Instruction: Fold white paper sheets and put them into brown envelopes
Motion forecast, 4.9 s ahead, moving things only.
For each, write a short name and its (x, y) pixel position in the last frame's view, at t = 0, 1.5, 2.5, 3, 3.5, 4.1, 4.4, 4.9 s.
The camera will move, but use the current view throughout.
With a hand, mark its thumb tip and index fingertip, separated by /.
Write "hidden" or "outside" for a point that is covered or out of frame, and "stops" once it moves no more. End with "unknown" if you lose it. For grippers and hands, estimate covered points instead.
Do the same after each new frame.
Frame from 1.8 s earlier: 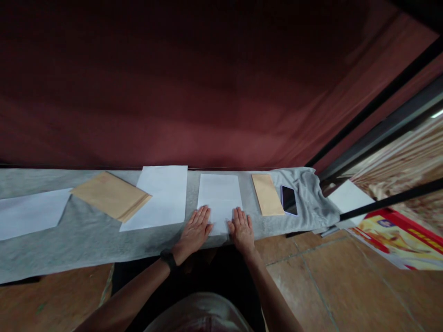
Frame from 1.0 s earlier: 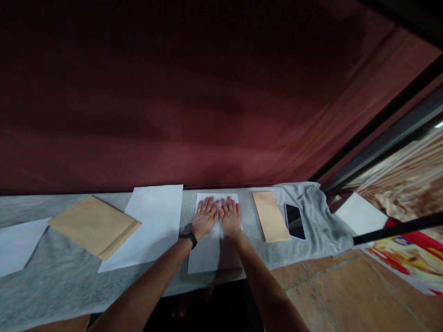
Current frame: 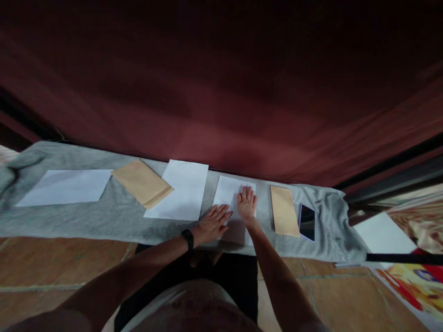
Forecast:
left hand: (228, 227)/(232, 214) (212, 237)/(217, 221) (240, 215)/(240, 202) (232, 208)/(231, 195) (232, 207)/(234, 196) (235, 198)/(240, 190) stops
right hand: (239, 197)/(244, 189) (245, 232)/(253, 220) (240, 236)/(246, 224) (243, 229)/(246, 217) (239, 203)/(241, 194) (239, 204)/(241, 194) (239, 204)/(241, 195) (241, 191)/(244, 184)

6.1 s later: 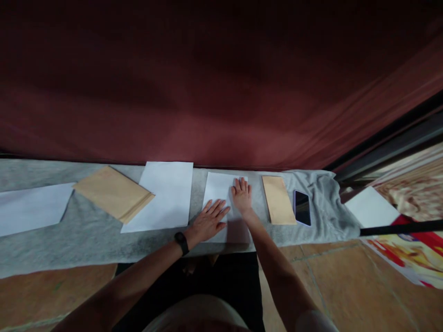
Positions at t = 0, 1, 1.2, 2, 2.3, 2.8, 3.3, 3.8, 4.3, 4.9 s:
white paper sheet: (226, 206) (226, 207) (227, 207) (227, 208) (227, 210) (227, 209) (227, 216) (230, 208) (229, 203) (228, 204)
left hand: (225, 224)/(230, 210) (221, 251)/(229, 233) (220, 252)/(227, 233) (220, 250)/(225, 238) (217, 247)/(225, 240) (203, 241)/(213, 234) (203, 241)/(207, 225) (207, 216)/(206, 218) (208, 211)/(207, 206) (211, 211)/(212, 201)
right hand: (232, 190)/(235, 181) (234, 229)/(236, 215) (238, 235)/(237, 220) (246, 246)/(242, 229) (247, 246)/(242, 228) (248, 243)/(243, 229) (254, 237)/(245, 229) (252, 223)/(248, 220) (252, 215)/(251, 211) (237, 212)/(239, 201)

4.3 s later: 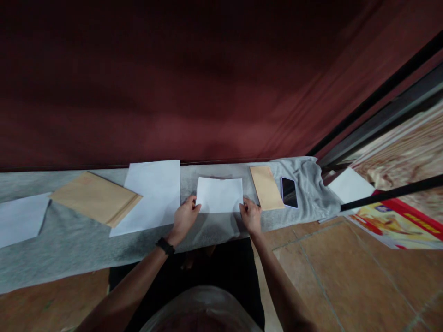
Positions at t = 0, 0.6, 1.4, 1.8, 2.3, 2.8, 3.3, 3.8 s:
left hand: (199, 205)/(198, 201) (201, 205)/(202, 195) (216, 203)/(217, 192) (216, 203)/(217, 191) (219, 201)/(220, 189) (218, 195)/(218, 184) (215, 206)/(220, 196) (215, 214)/(221, 202)
right hand: (242, 205)/(242, 201) (228, 203)/(228, 193) (219, 193)/(221, 183) (224, 192)/(226, 183) (223, 200)/(224, 189) stops

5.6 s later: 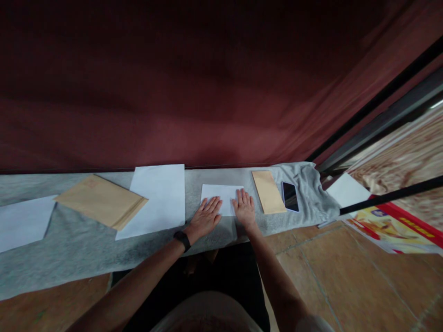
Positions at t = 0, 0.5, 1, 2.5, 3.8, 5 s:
white paper sheet: (223, 200) (223, 200) (223, 200) (223, 201) (223, 200) (219, 212)
left hand: (220, 216)/(222, 203) (223, 202)/(223, 191) (215, 204)/(212, 191) (223, 222)/(225, 210) (217, 192)/(216, 187) (216, 197)/(210, 195)
right hand: (233, 201)/(238, 191) (234, 202)/(239, 191) (234, 202)/(239, 191) (228, 221)/(232, 208) (229, 220)/(234, 207) unknown

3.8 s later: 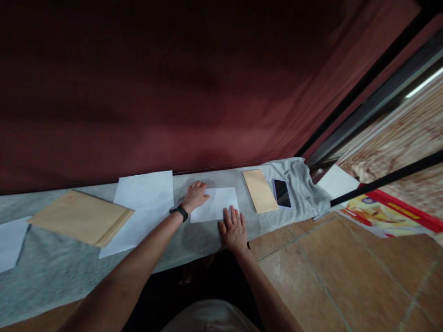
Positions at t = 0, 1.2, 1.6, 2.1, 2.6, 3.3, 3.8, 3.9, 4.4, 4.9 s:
white paper sheet: (215, 204) (210, 217) (215, 215) (216, 216) (214, 215) (212, 215) (212, 214) (211, 213) (213, 215) (213, 219)
left hand: (208, 196)/(207, 191) (205, 202)/(200, 201) (203, 203)/(204, 196) (209, 207)/(210, 198) (216, 218)/(212, 203) (206, 231)/(199, 215) (221, 227)/(221, 214) (218, 224)/(217, 210) (200, 218)/(200, 207) (199, 220)/(201, 218)

